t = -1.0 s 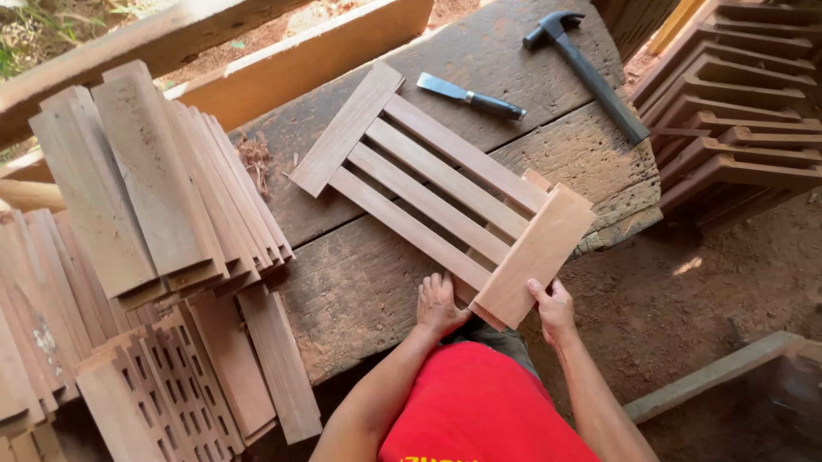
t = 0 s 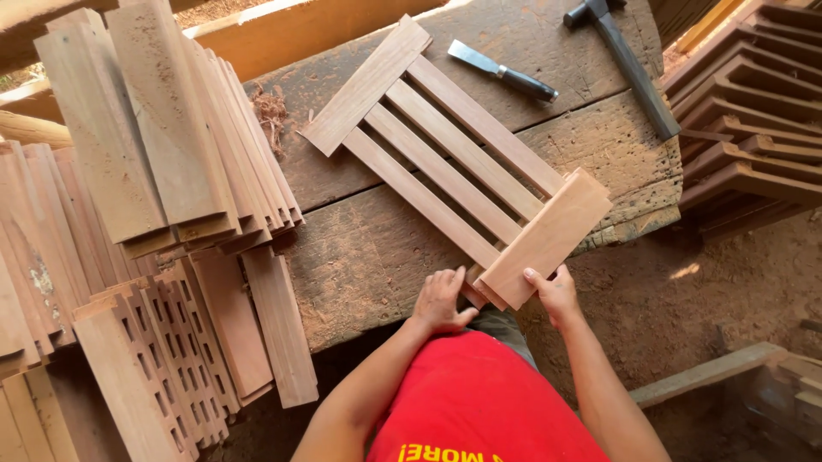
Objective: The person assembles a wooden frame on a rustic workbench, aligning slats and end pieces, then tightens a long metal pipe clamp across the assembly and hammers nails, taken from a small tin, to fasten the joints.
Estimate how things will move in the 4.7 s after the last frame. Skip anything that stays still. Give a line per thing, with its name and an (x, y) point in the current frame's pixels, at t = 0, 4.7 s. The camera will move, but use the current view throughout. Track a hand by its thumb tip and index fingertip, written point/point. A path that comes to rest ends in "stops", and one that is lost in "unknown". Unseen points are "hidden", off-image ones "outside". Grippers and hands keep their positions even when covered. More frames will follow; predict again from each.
slatted wooden frame: (450, 167) (396, 100)
short wooden board with tenon ends: (498, 259) (424, 227)
left hand: (475, 312)/(463, 266) outside
right hand: (524, 271)/(542, 265) outside

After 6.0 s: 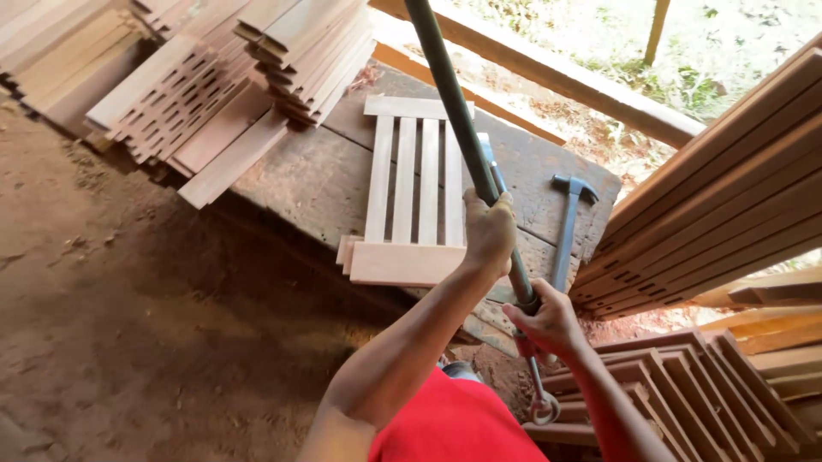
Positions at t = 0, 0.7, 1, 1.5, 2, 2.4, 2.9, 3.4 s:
long metal pipe clamp: (478, 167) (471, 105) (443, 108) (429, 140) (437, 181) (437, 176) (437, 184) (434, 177)
left hand: (505, 193)/(498, 193) (484, 106)/(480, 110) (441, 111)/(444, 118) (431, 133)/(435, 135) (435, 214)/(436, 246) (443, 216)/(430, 245) (444, 225)/(434, 245) (439, 208)/(428, 224)
right hand: (502, 315)/(517, 300) (479, 196)/(473, 206) (420, 214)/(428, 220) (419, 198)/(425, 204) (428, 230)/(434, 234) (412, 225)/(448, 207) (400, 221)/(455, 207) (416, 326)/(438, 306)

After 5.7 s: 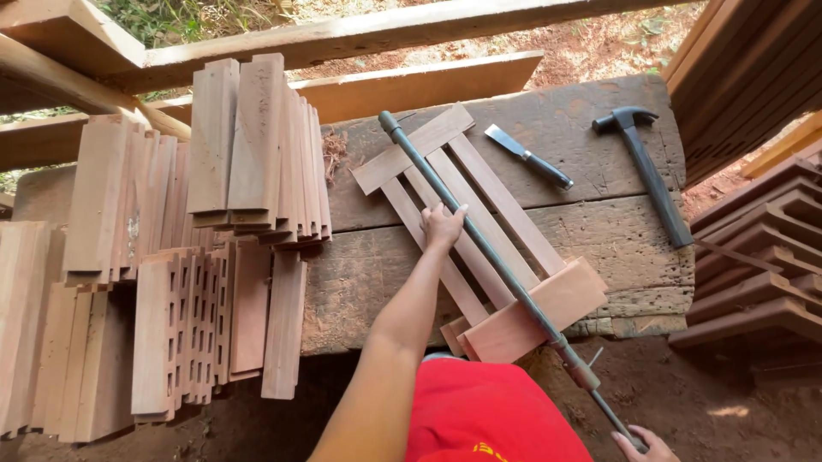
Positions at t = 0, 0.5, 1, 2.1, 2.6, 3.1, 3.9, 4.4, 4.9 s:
left hand: (468, 208)/(443, 204) (445, 189)/(425, 210) (470, 199)/(426, 206) (472, 185)/(422, 193) (467, 189)/(431, 197) (468, 197)/(430, 183) (467, 200)/(436, 188) (468, 197)/(435, 185) (475, 192)/(438, 181)

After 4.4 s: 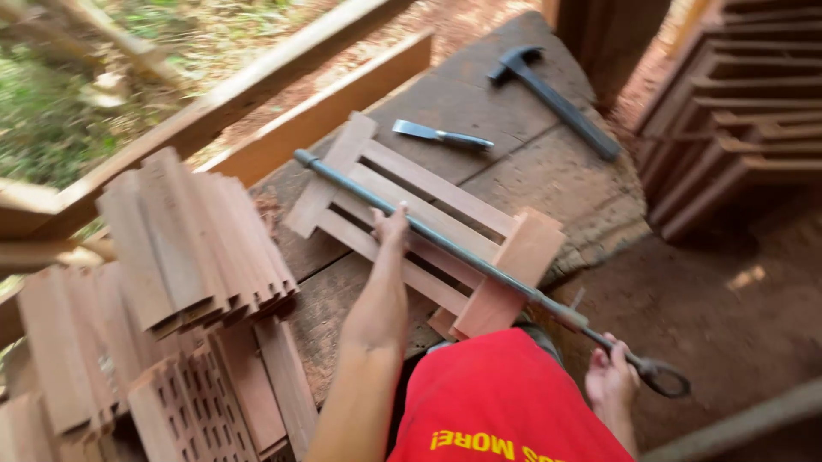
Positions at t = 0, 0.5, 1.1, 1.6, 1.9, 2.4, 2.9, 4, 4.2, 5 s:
long metal pipe clamp: (488, 269) (480, 265) (478, 268) (478, 268) (479, 269) (477, 265) (483, 269) (483, 276) (471, 268) (474, 266)
left hand: (404, 208)/(372, 210) (409, 200)/(373, 205) (412, 204)/(380, 205) (412, 207)/(383, 207) (416, 209)/(385, 210) (408, 208)/(385, 212) (407, 208)/(380, 210) (403, 217)/(372, 211) (410, 210)/(372, 215) (580, 339)/(572, 332)
right hand: (621, 350)/(620, 344) (626, 344)/(628, 340) (627, 348)/(628, 344) (624, 350)/(626, 346) (625, 351)/(625, 347) (627, 352)/(624, 349) (628, 349)/(623, 351) (624, 355)/(620, 354) (633, 354)/(621, 355) (637, 364)/(608, 361)

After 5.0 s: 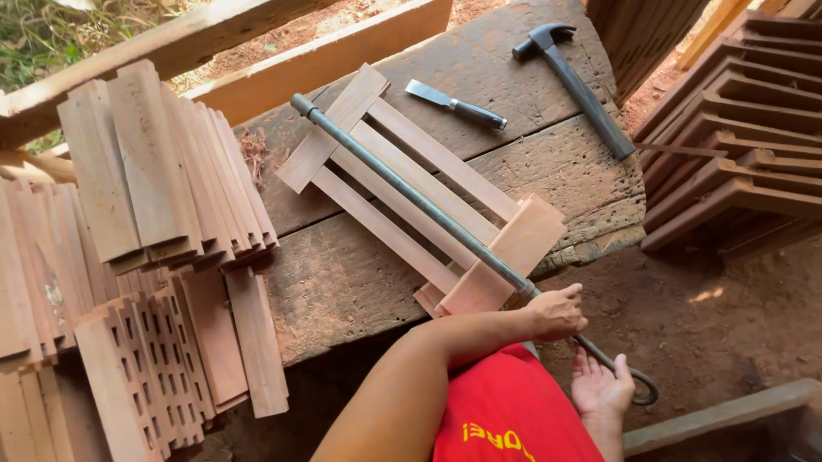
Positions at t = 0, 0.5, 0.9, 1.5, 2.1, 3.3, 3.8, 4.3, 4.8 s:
slatted wooden frame: (419, 195) (419, 195) (419, 195) (419, 195) (419, 195) (419, 195) (423, 211) (432, 221) (445, 218)
long metal pipe clamp: (473, 244) (468, 246) (479, 246) (477, 238) (473, 236) (463, 238) (451, 237) (450, 243) (457, 232)
left hand: (574, 329)/(566, 321) (573, 321)/(564, 319) (572, 320)/(565, 319) (569, 320)/(564, 322) (578, 321)/(572, 314) (508, 270)/(511, 258) (291, 144)/(284, 146) (305, 138)/(288, 131) (313, 151)/(314, 162)
right hand: (622, 356)/(593, 350) (651, 385)/(659, 373) (655, 362)/(638, 369) (645, 379)/(649, 375) (613, 376)/(640, 350) (615, 375)/(632, 362) (601, 240)/(600, 249) (587, 220)/(575, 242) (574, 201)/(573, 232)

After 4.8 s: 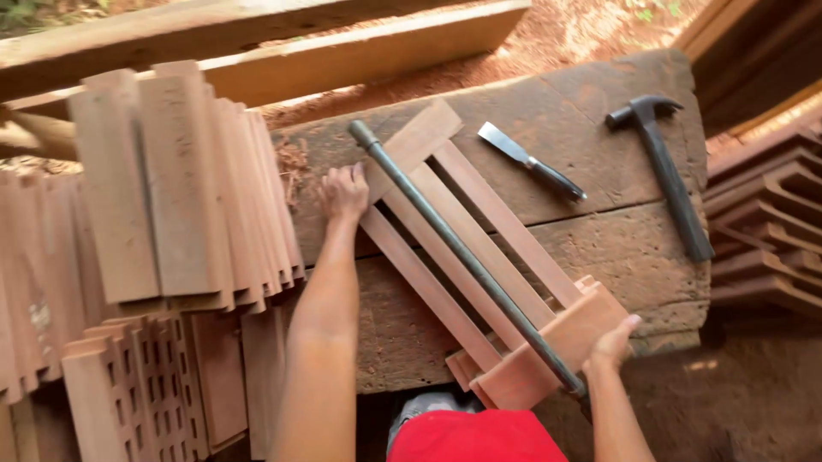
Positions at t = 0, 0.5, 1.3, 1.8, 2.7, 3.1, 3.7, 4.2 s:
slatted wooden frame: (473, 254) (479, 271) (476, 270) (477, 280) (480, 260) (478, 256) (479, 259) (464, 236)
long metal pipe clamp: (495, 290) (495, 309) (500, 321) (495, 330) (518, 324) (511, 316) (509, 319) (499, 293)
left hand: (360, 167)/(356, 176) (384, 173)/(377, 175) (474, 151)/(438, 139) (470, 156)/(440, 138) (479, 425)/(461, 397) (498, 425)/(485, 407) (503, 437)/(491, 418) (487, 399)/(469, 389)
right hand: (640, 308)/(620, 328) (639, 336)/(616, 360) (654, 341)/(617, 359) (654, 338)/(622, 357) outside/(619, 450) (664, 319)/(674, 313) (603, 368)/(624, 361) (586, 350)/(605, 335)

